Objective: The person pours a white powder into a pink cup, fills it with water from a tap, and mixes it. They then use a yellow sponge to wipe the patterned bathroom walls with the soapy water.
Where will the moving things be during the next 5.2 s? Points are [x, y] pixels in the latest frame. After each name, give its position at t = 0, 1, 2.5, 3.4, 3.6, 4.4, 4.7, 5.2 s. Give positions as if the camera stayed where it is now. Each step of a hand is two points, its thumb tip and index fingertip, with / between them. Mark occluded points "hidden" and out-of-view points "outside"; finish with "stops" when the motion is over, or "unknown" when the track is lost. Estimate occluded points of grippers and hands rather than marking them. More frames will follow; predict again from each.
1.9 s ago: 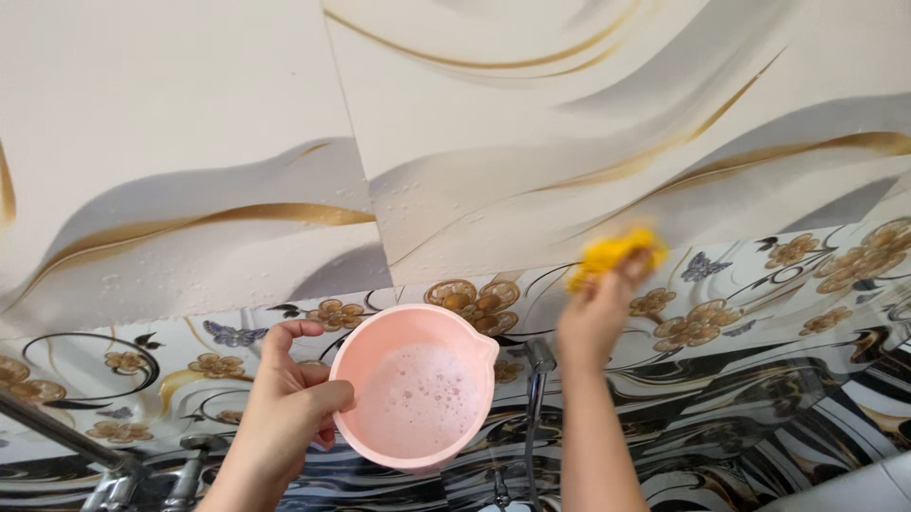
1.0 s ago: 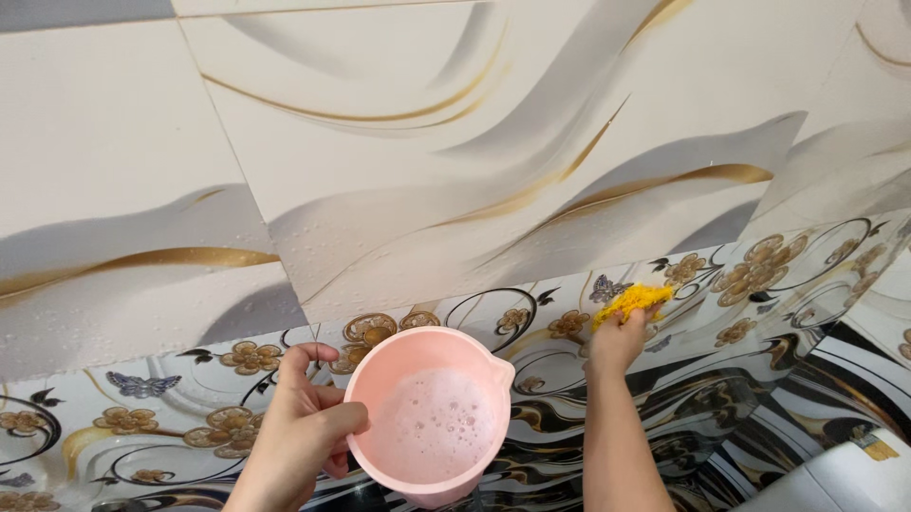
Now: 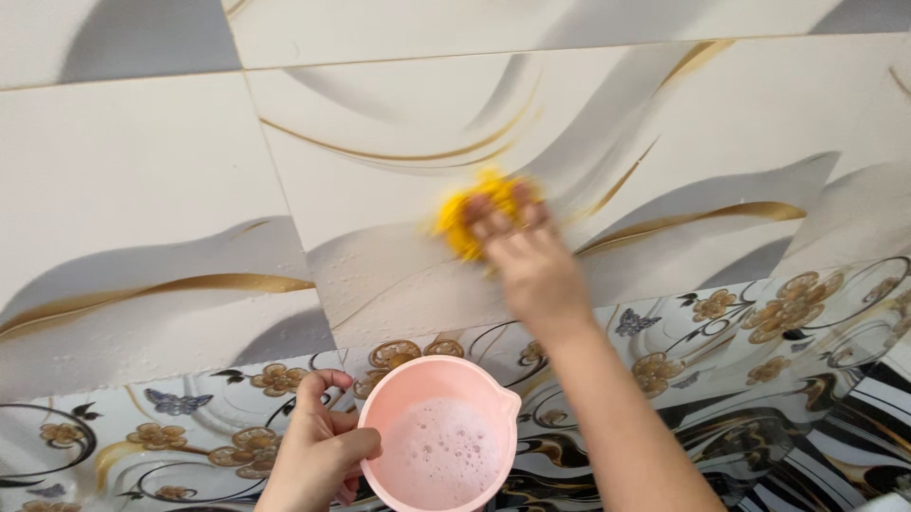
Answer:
pink plastic cup: [438, 434] [474, 445] [476, 467] [491, 480] [506, 471] [499, 427] [484, 433] [506, 423]
yellow scrubbing sponge: [487, 215] [555, 291] [630, 345] [610, 365] [675, 360] [588, 371] [646, 375] [575, 399]
left hand: [376, 432]/[347, 386] [414, 438]/[388, 389] [419, 462]/[393, 418] [439, 476]/[409, 425] [454, 474]/[428, 418] [448, 437]/[417, 393] [434, 449]/[401, 405] [459, 441]/[425, 399]
right hand: [505, 250]/[474, 211] [570, 329]/[550, 281] [621, 378]/[619, 360] [597, 390]/[601, 373] [656, 369]/[666, 366] [574, 385]/[594, 362] [628, 381]/[641, 368] [554, 406]/[560, 396]

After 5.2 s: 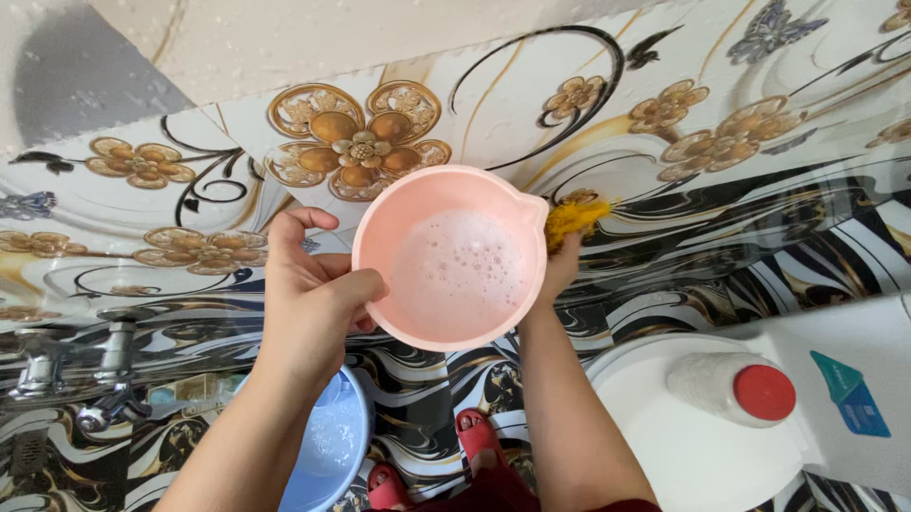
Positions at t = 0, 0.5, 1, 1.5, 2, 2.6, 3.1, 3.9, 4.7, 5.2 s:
pink plastic cup: [450, 257] [435, 268] [473, 280] [461, 326] [449, 343] [431, 345] [426, 338] [411, 338] [380, 348] [403, 377]
yellow scrubbing sponge: [575, 219] [686, 213] [613, 219] [462, 296] [458, 319] [452, 347] [511, 183] [503, 240] [526, 231] [523, 220]
left hand: [376, 280]/[331, 222] [363, 292]/[315, 240] [408, 300]/[359, 249] [409, 337]/[365, 294] [399, 364]/[354, 328] [382, 365]/[336, 329] [375, 364]/[326, 332] [368, 376]/[311, 361] [346, 400]/[283, 398] [365, 432]/[300, 422]
right hand: [547, 227]/[558, 215] [668, 214]/[682, 199] [612, 219]/[622, 198] [503, 318]/[479, 290] [463, 366]/[457, 368] [488, 349]/[467, 346] [562, 196]/[532, 182] [534, 257]/[493, 251] [549, 244]/[528, 235] [550, 234]/[530, 224]

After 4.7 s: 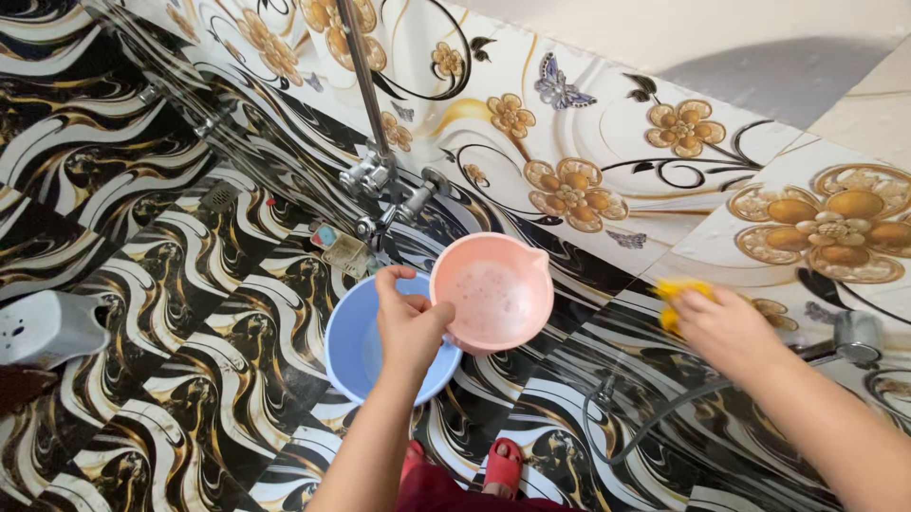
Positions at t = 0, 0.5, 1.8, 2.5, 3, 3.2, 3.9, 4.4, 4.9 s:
pink plastic cup: [491, 293] [492, 323] [403, 270] [402, 272] [411, 280] [418, 282] [425, 296] [466, 307] [489, 323]
yellow scrubbing sponge: [682, 303] [685, 288] [487, 218] [463, 178] [564, 252] [525, 207] [599, 280] [589, 271] [673, 279]
left hand: [445, 308]/[410, 275] [442, 336]/[410, 296] [359, 294]/[320, 268] [360, 294]/[326, 269] [369, 298]/[340, 272] [375, 297]/[348, 269] [383, 304]/[358, 272] [425, 311]/[404, 273] [450, 328]/[426, 289]
right hand: [695, 330]/[680, 308] [704, 318]/[690, 296] [504, 243]/[509, 238] [471, 203]/[465, 184] [581, 271]/[567, 249] [532, 224]/[525, 207] [607, 297]/[601, 276] [597, 291]/[589, 268] [670, 293]/[668, 278]

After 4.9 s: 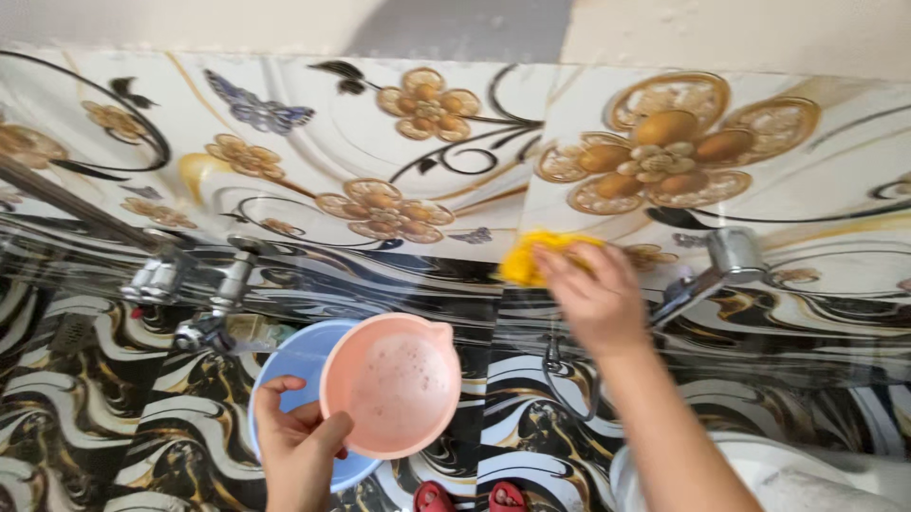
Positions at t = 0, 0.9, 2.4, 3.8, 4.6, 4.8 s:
pink plastic cup: [390, 385] [388, 388] [458, 345] [471, 339] [467, 345] [466, 344]
yellow scrubbing sponge: [547, 259] [470, 279] [639, 281] [672, 291] [690, 313] [665, 260]
left hand: [345, 416]/[300, 385] [342, 400]/[315, 362] [429, 343]/[413, 322] [443, 338]/[426, 315] [441, 343]/[423, 321] [439, 344]/[422, 323]
right hand: [550, 274]/[541, 260] [482, 300]/[470, 283] [618, 290]/[636, 274] [657, 295]/[689, 297] [683, 309]/[699, 305] [645, 272]/[669, 264]

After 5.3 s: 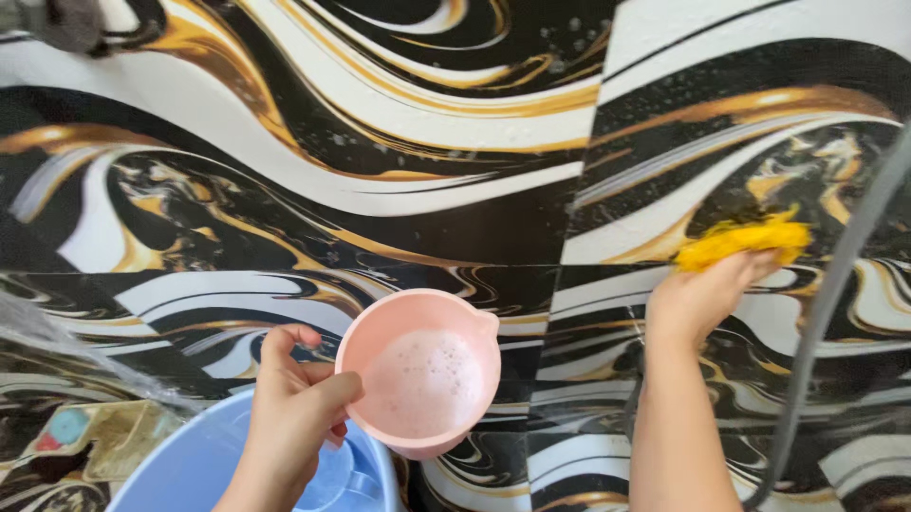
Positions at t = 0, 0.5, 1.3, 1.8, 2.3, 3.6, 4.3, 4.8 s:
pink plastic cup: [419, 373] [372, 360] [345, 373] [322, 357] [329, 384] [261, 415] [232, 432] [226, 441]
yellow scrubbing sponge: [742, 243] [535, 293] [477, 266] [459, 121] [544, 221] [315, 302] [196, 231] [282, 282]
left hand: [356, 376]/[315, 342] [310, 372]/[270, 337] [278, 387]/[238, 352] [255, 375]/[209, 342] [253, 406]/[259, 351] [181, 444]/[194, 390] [149, 463]/[163, 409] [141, 475]/[156, 421]
right hand: [694, 266]/[747, 241] [534, 322]/[525, 314] [467, 305]/[457, 271] [440, 200]/[446, 152] [514, 266]/[507, 218] [313, 348]/[267, 326] [199, 259]/[148, 224] [293, 303]/[238, 289]

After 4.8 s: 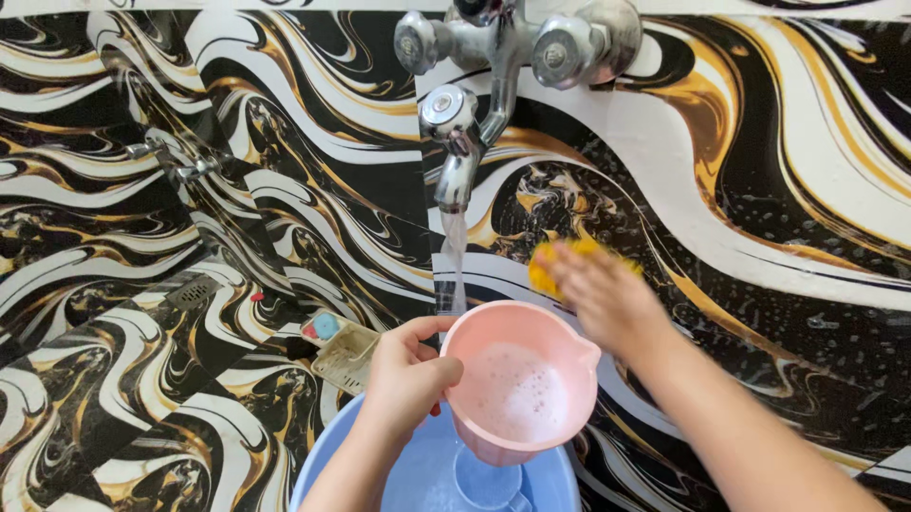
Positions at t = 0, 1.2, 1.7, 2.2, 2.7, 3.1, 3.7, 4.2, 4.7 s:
pink plastic cup: [520, 381] [523, 402] [526, 404] [531, 407] [556, 387] [584, 397] [641, 403] [693, 420] [718, 438]
yellow scrubbing sponge: [581, 269] [496, 132] [577, 308] [680, 164] [666, 420] outside [860, 420] outside outside
left hand: [455, 370]/[461, 330] [456, 389]/[467, 345] [457, 388]/[472, 345] [468, 386]/[484, 343] [494, 370]/[506, 330] [527, 376]/[542, 337] [589, 375]/[599, 338] [648, 381]/[653, 349] [676, 393]/[676, 359]
right hand: [575, 291]/[541, 256] [488, 195]/[471, 163] [591, 336]/[565, 301] [642, 211]/[647, 169] [671, 446]/[633, 406] [814, 287]/[874, 234] [787, 418]/[852, 404] outside outside

